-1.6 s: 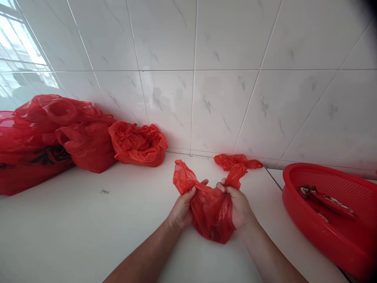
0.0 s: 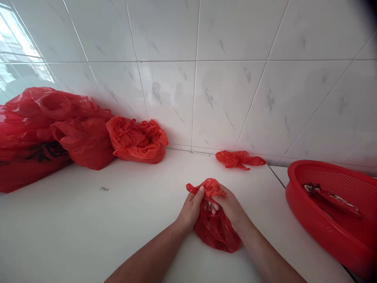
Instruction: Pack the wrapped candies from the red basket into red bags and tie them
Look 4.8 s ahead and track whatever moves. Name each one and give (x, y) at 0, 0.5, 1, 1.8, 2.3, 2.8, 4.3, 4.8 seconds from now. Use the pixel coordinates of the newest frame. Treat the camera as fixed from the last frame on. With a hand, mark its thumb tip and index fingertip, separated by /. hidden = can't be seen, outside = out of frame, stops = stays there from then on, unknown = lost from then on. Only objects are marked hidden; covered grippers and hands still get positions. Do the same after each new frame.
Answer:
small red plastic bag of candies: (216, 222) (214, 218) (214, 219) (215, 224) (215, 224) (215, 226) (214, 207) (210, 206)
left hand: (205, 186)/(217, 202) (200, 184)/(206, 188) (201, 186)/(201, 192) (213, 197)/(212, 196) (214, 196)/(215, 197) (214, 198)/(217, 197) (206, 208)/(197, 174) unknown
right hand: (210, 192)/(209, 193) (222, 184)/(210, 183) (217, 196)/(211, 181) (210, 199)/(209, 196) (214, 198)/(214, 199) (216, 198)/(211, 194) (229, 203)/(226, 174) (208, 201)/(206, 193)

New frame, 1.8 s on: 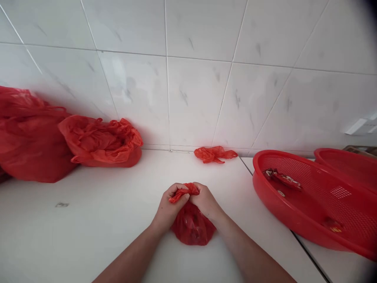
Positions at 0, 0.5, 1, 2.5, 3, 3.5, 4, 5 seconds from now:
small red plastic bag of candies: (192, 220) (192, 221) (192, 222) (191, 204) (187, 203) (188, 200) stops
left hand: (189, 194)/(188, 193) (190, 194)/(191, 194) (190, 195)/(193, 194) (183, 206)/(174, 174) unknown
right hand: (187, 197)/(186, 194) (191, 195)/(191, 196) (193, 195)/(188, 192) (204, 197)/(202, 170) (185, 199)/(183, 191) (189, 193)/(186, 193) (196, 185)/(195, 173) (219, 174)/(219, 171)

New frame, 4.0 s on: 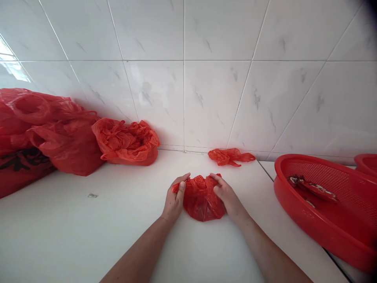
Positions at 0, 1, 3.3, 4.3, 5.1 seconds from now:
small red plastic bag of candies: (203, 199) (204, 200) (209, 202) (204, 213) (203, 212)
left hand: (185, 182)/(190, 175) (183, 180)/(186, 187) (202, 197)/(204, 202) (199, 190)/(196, 195) (193, 185)/(194, 187)
right hand: (213, 187)/(210, 175) (236, 177)/(236, 174) (218, 181)/(219, 181) (202, 201)/(199, 210) (202, 197)/(198, 198)

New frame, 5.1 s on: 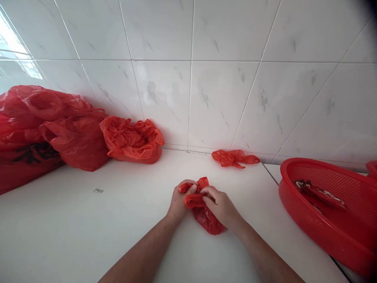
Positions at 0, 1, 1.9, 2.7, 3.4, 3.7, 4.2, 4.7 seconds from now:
left hand: (196, 184)/(197, 186) (199, 197)/(208, 197) (204, 197)/(209, 196) (205, 192)/(212, 191) (205, 198)/(209, 201) (202, 200)/(210, 199) (199, 199)/(204, 202) (201, 201)/(204, 203)
right hand: (205, 197)/(201, 198) (209, 190)/(208, 191) (210, 191)/(212, 195) (211, 189)/(211, 194) (207, 196)/(210, 198) (207, 199)/(208, 198) (210, 201)/(206, 197) (212, 199)/(208, 194)

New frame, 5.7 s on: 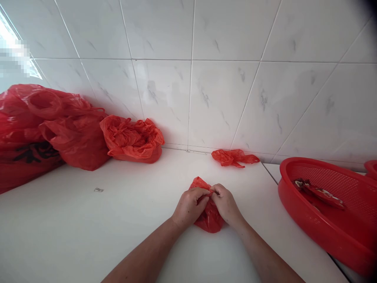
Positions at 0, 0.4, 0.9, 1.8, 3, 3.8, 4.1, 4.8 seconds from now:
small red plastic bag of candies: (209, 211) (208, 211) (207, 211) (209, 212) (215, 220) (209, 213) (212, 216) (207, 209)
left hand: (205, 198)/(214, 197) (204, 197)/(208, 195) (201, 193)/(208, 196) (204, 197)/(209, 199) (214, 217)/(211, 216) (201, 191)/(200, 192) (209, 212)/(211, 186) (198, 195)/(201, 192)
right hand: (212, 193)/(212, 197) (210, 195)/(208, 196) (208, 195)/(209, 197) (213, 196)/(214, 198) (213, 191)/(214, 195) (215, 187)/(217, 194) (214, 189)/(218, 195) (215, 191)/(212, 187)

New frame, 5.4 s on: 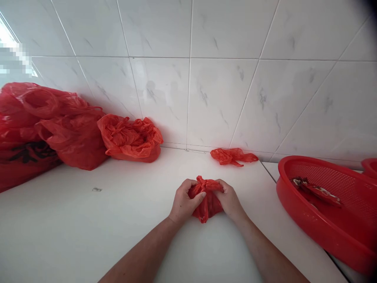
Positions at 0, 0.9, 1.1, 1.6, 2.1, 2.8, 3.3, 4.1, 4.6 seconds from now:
small red plastic bag of candies: (206, 200) (207, 195) (207, 195) (206, 197) (205, 197) (201, 195) (208, 193) (211, 197) (210, 197)
left hand: (203, 193)/(201, 188) (203, 199)/(204, 182) (203, 198)/(205, 194) (199, 195)/(200, 200) (198, 195)/(200, 200) (191, 189)/(194, 188) (205, 199)/(201, 174) (205, 202)/(212, 194) (198, 199)/(210, 197)
right hand: (212, 188)/(210, 189) (209, 198)/(203, 186) (208, 196)/(203, 186) (207, 192)/(206, 191) (207, 191)/(206, 193) (209, 194)/(207, 186) (217, 186)/(214, 183) (214, 187)/(212, 189) (213, 187)/(210, 189)

